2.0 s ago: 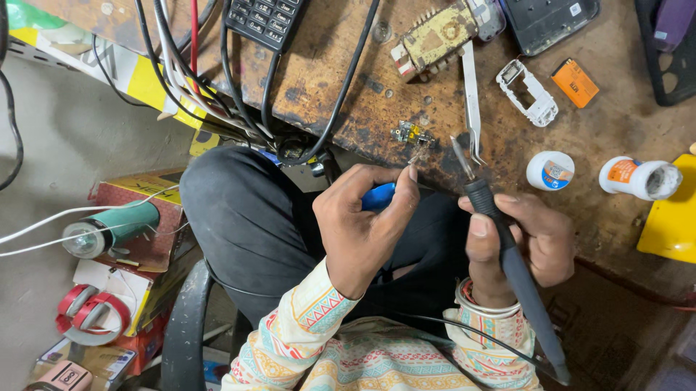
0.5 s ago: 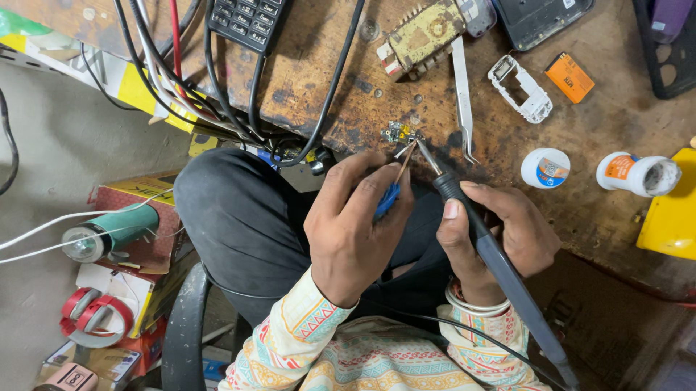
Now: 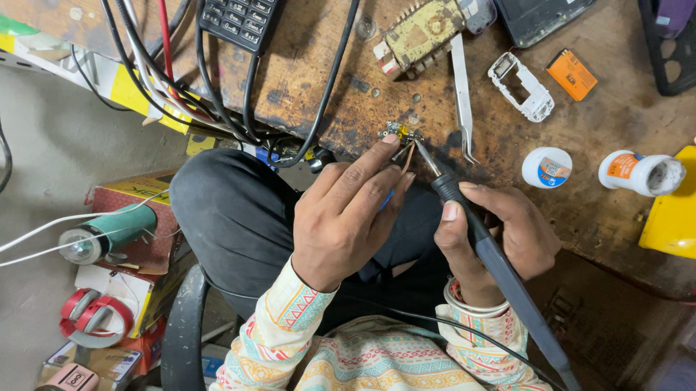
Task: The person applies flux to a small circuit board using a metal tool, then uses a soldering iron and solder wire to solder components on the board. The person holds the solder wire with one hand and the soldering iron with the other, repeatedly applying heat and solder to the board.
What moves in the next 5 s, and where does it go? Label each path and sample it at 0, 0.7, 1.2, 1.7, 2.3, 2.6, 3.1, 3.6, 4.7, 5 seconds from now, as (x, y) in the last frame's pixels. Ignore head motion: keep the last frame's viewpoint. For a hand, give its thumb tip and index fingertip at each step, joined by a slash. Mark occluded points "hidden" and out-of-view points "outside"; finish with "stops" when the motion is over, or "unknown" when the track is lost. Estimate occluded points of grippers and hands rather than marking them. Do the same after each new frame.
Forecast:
grey and black soldering iron: (493, 255) (492, 255) (490, 254) (486, 253) (486, 254) (481, 254) (482, 254) (483, 255) (477, 254) (477, 254)

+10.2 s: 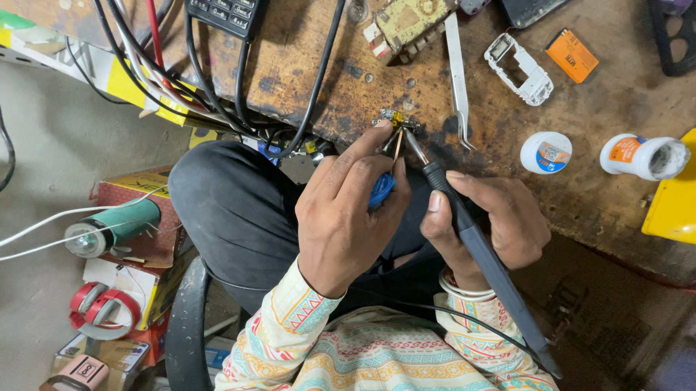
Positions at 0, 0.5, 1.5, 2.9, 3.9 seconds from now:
grey and black soldering iron: (477, 244) (476, 243) (476, 243) outside (693, 309)
blue spool of copper solder wick: (381, 190) (380, 190) (380, 196) (351, 219) outside
left hand: (399, 166)/(386, 164) (399, 163)/(386, 161) (400, 174)/(389, 173) (384, 193)/(373, 189) outside
right hand: (435, 192)/(457, 174) (433, 189)/(457, 172) (434, 192)/(460, 172) outside (689, 306)/outside

